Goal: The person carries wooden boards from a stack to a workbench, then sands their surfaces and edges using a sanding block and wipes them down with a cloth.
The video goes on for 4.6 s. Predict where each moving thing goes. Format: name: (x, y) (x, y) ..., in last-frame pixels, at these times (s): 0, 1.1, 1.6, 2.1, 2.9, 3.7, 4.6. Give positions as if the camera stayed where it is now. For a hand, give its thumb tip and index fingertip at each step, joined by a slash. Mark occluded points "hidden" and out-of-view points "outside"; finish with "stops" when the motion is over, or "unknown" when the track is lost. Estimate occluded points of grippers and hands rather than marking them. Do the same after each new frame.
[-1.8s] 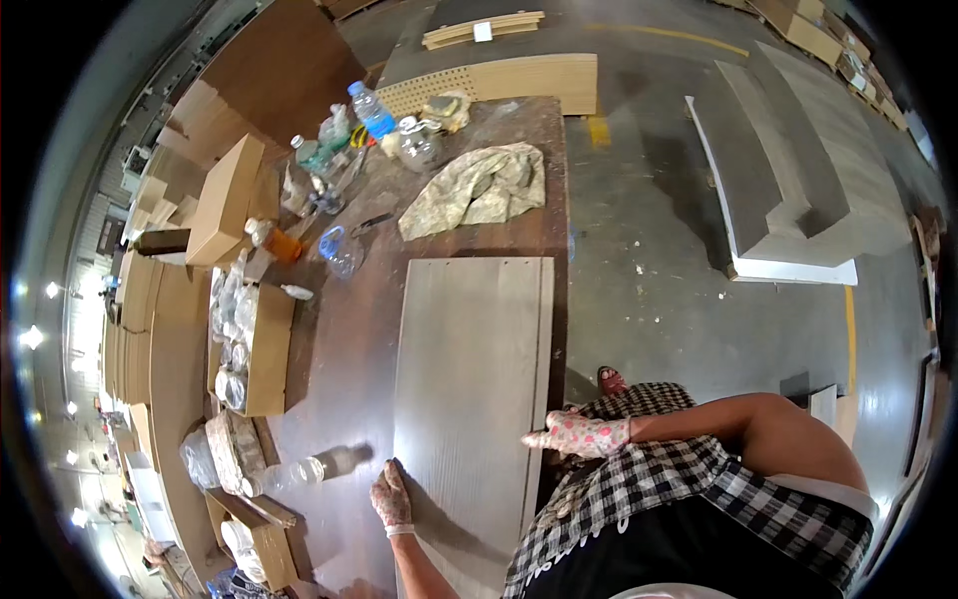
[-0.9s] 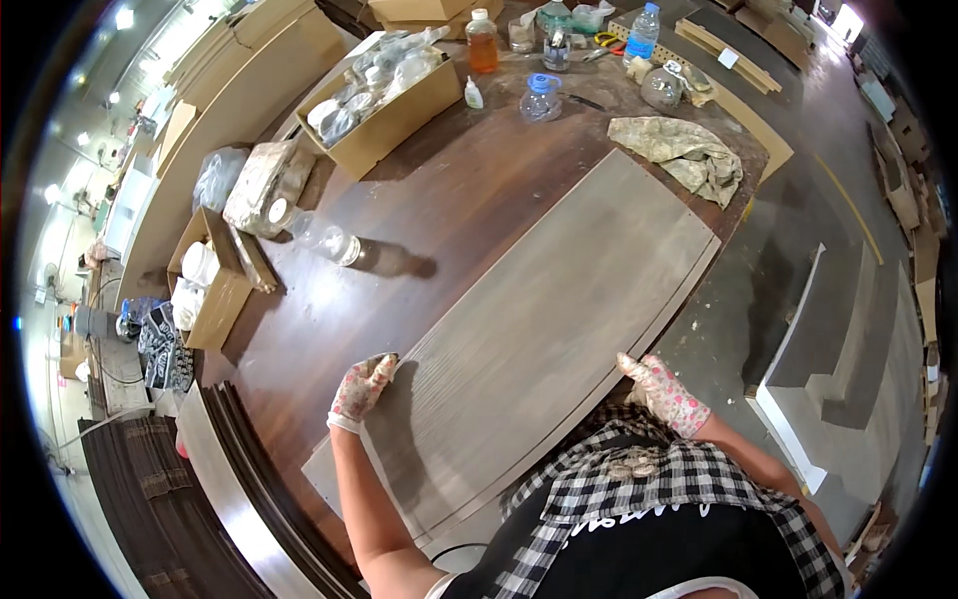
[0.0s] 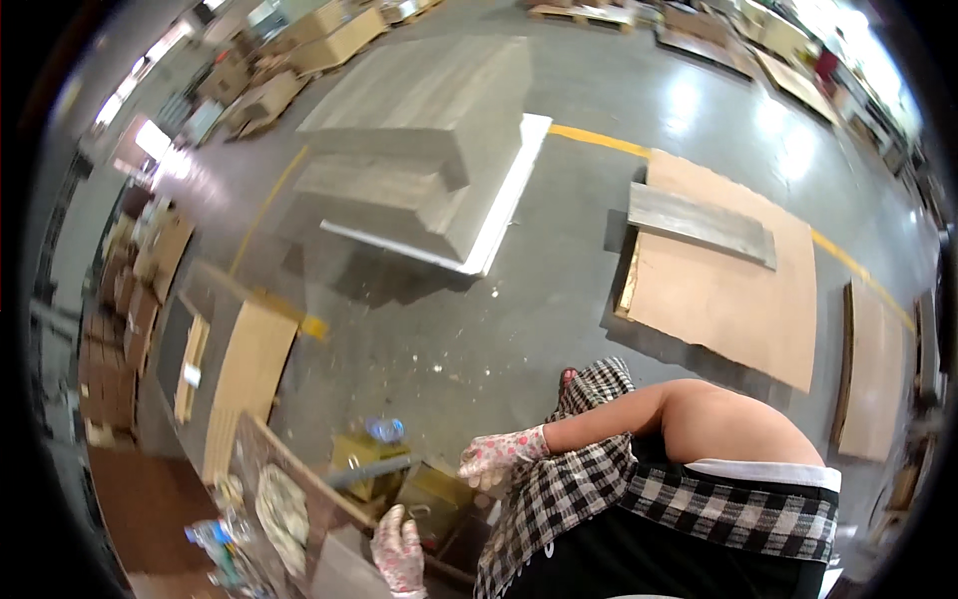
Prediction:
stack of grey wooden boards: (700, 225) (700, 225) (700, 225) (700, 225) (683, 251) (684, 241) (690, 244)
left hand: (407, 525)/(395, 510) (541, 179)/(543, 182) (610, 165)/(608, 174) (611, 191)/(612, 199) (630, 214)/(616, 217) (624, 198)/(616, 207) (635, 212)/(630, 210)
right hand: (460, 472)/(473, 478) (617, 277)/(613, 278) (616, 254)/(608, 255) (581, 234)/(573, 237) (597, 256)/(592, 253) (613, 239)/(608, 243) (632, 254)/(628, 269)

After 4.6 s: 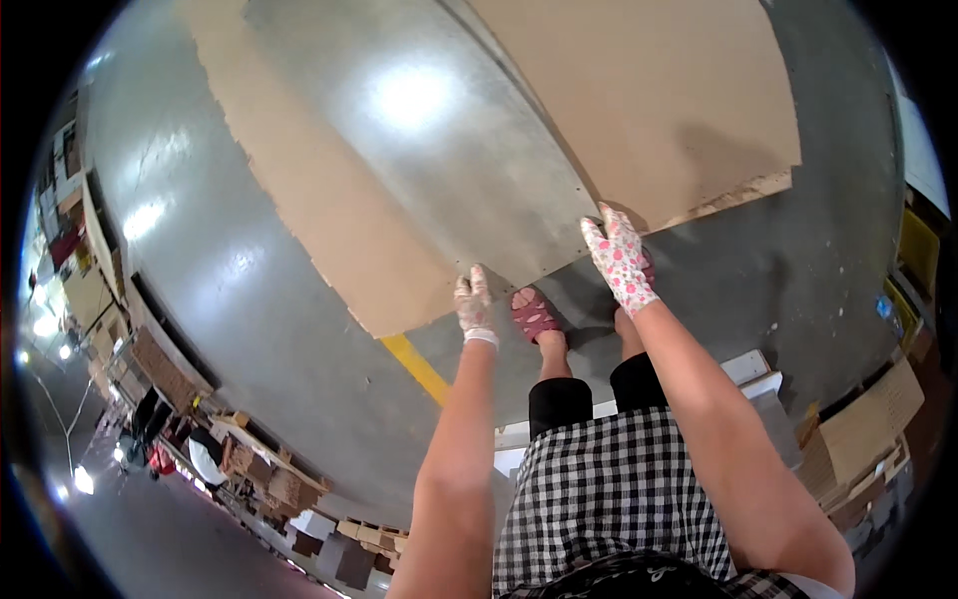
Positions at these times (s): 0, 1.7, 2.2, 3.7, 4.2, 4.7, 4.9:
stack of grey wooden boards: (442, 127) (540, 193) (771, 430) outside (751, 539) hidden hidden
left hand: (479, 266)/(477, 269) (601, 314)/(613, 306) (458, 236)/(500, 221) (621, 262)/(648, 253) (633, 228)/(658, 218) unknown
right hand: (588, 222)/(609, 204) (739, 308)/(732, 310) (776, 492)/(808, 438) outside outside unknown

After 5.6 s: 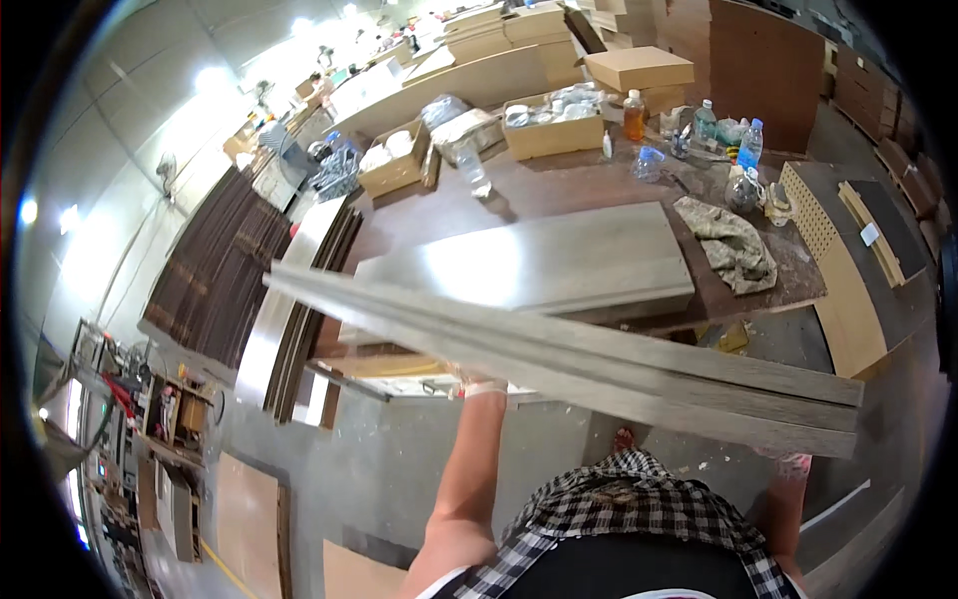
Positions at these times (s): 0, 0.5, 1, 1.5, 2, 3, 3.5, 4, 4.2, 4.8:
stack of grey wooden boards: (554, 361) (562, 283) (539, 268) (570, 229) (578, 222) (469, 251) (534, 245) (611, 196) (628, 196) (631, 201)
left hand: (447, 332)/(468, 309) (434, 299)/(450, 284) (425, 260)/(434, 251) (489, 238)/(457, 200) (486, 228)/(459, 188) (281, 289)/(294, 282) (268, 283)/(287, 273) (560, 201)/(537, 162) (594, 215)/(561, 173) (588, 202)/(548, 176)
right hand: (738, 434)/(763, 382) (718, 318)/(729, 269) (685, 275)/(693, 239) (695, 252)/(701, 223) (686, 222)/(696, 209) (779, 232)/(768, 227) (734, 234)/(736, 235) (694, 198)/(698, 179) (687, 198)/(696, 173) (676, 191)/(672, 157)

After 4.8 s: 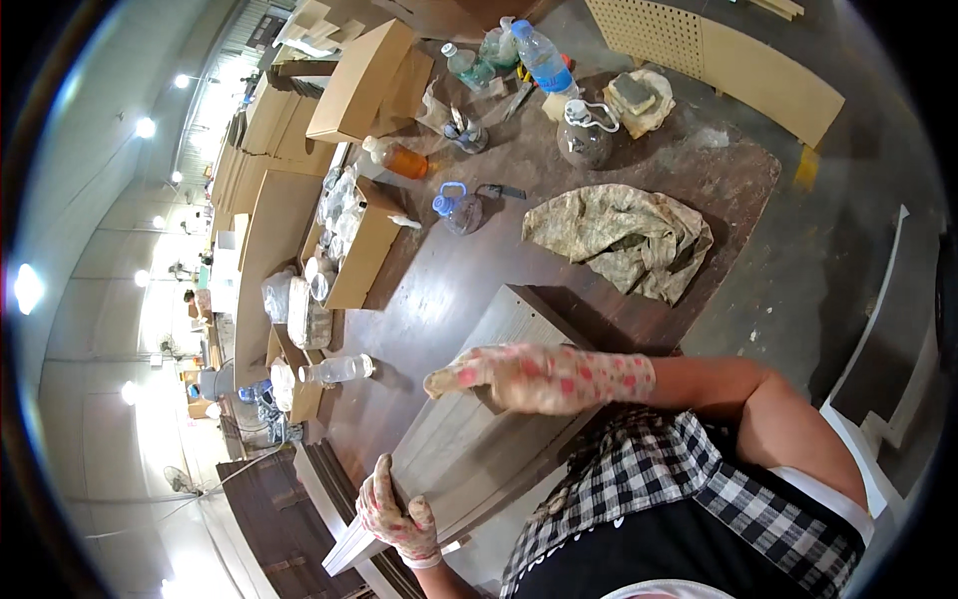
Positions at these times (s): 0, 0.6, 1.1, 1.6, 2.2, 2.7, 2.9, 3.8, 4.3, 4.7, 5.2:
stack of grey wooden boards: (454, 460) (485, 435) (482, 442) (485, 435) (487, 437) (483, 436) (482, 438) (451, 435) (443, 429) (447, 433) (458, 427)
stained beige cloth: (624, 237) (624, 237) (624, 237) (624, 237) (582, 267) (568, 260) (536, 255) (544, 239) stops
grey sanding block: hidden hidden hidden hidden hidden hidden hidden (506, 407) (492, 377) (507, 398) (491, 357)
left hand: (426, 496)/(380, 458) (417, 499)/(379, 465) (422, 501)/(380, 464) (430, 499)/(375, 458) (442, 486)/(380, 444) (443, 473)/(383, 435) (446, 474)/(379, 432) (482, 446)/(408, 412) (476, 432)/(414, 408) stops
right hand: (481, 411)/(437, 378) (588, 142)/(584, 131) (620, 108)/(627, 79) (624, 132)/(626, 113) (614, 236)/(607, 213) (584, 286)/(587, 273) (538, 238)/(525, 224) (513, 412)/(468, 374) (488, 395)/(448, 369) (515, 410)/(474, 390) (491, 375)/(467, 376)

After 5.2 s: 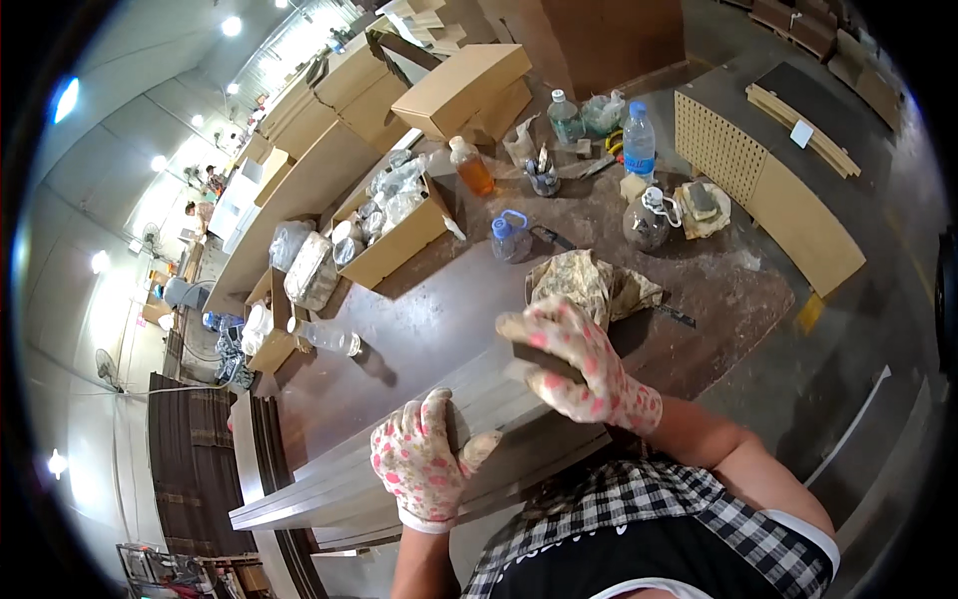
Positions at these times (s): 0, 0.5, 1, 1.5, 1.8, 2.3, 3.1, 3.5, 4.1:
stack of grey wooden boards: (472, 427) (464, 432) (473, 425) (469, 427) (466, 427) (468, 442) (493, 449) (505, 443) (467, 439)
grey sanding block: (542, 367) (569, 424) (534, 374) (551, 397) (549, 403) (620, 362) (620, 347) (620, 347) hidden
dark and yellow sanding sponge: (700, 202) (700, 202) (700, 202) (700, 202) (700, 202) (700, 202) (700, 202) (692, 200) (592, 301)
left hand: (500, 433)/(435, 397) (499, 425)/(436, 391) (500, 423)/(438, 391) (498, 417)/(439, 387) (495, 417)/(436, 388) (490, 412)/(431, 381) (486, 443)/(425, 400) (493, 452)/(433, 408) (504, 446)/(431, 406)
right hand: (527, 386)/(515, 378) (561, 447)/(535, 402) (522, 388)/(498, 348) (539, 413)/(513, 374) (536, 417)/(525, 393) (609, 388)/(602, 347) (475, 375)/(447, 365) (681, 218)/(690, 202) (616, 317)/(593, 262)

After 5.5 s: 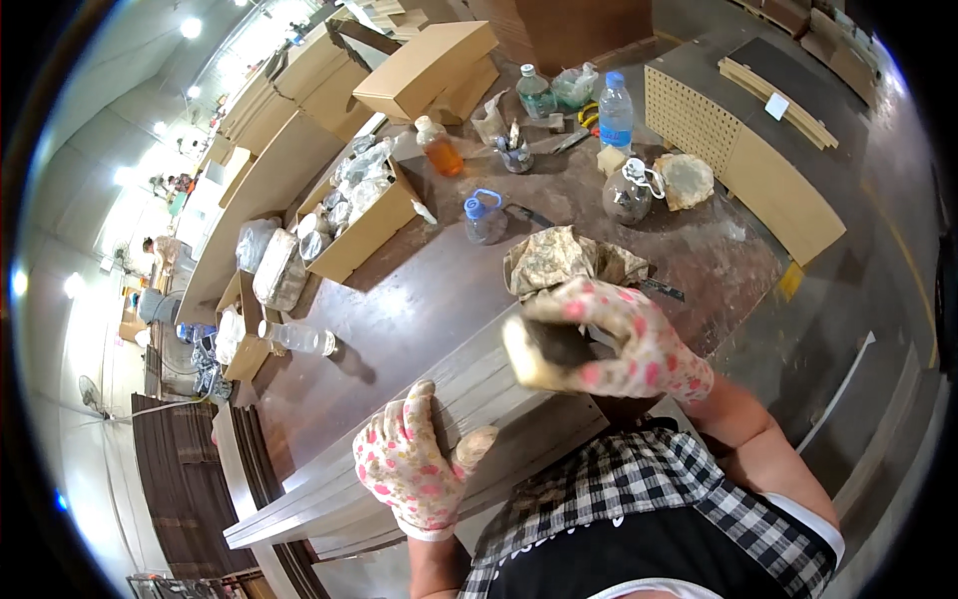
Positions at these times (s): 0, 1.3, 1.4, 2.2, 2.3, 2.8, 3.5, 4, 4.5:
stack of grey wooden boards: (464, 427) (300, 526) (302, 524) (318, 499) (325, 504) (313, 501) (345, 495) (439, 450) (444, 455)
dark and yellow sanding sponge: (548, 350) (195, 507) (195, 517) (217, 537) (233, 554) (206, 514) (333, 73) (707, 156) (700, 172)
left hand: (499, 426)/(423, 390) (313, 529)/(280, 497) (314, 531)/(281, 499) (310, 519)/(292, 495) (315, 513)/(293, 490) (314, 519)/(293, 495) (298, 530)/(267, 497) (323, 522)/(297, 478) (335, 516)/(314, 472)
right hand: (580, 382)/(543, 306) (200, 525)/(184, 483) (202, 528)/(184, 495) (228, 541)/(223, 527) (235, 553)/(231, 540) (215, 507)/(207, 498) (334, 111)/(359, 9) (694, 157)/(716, 146) (577, 273)/(574, 250)

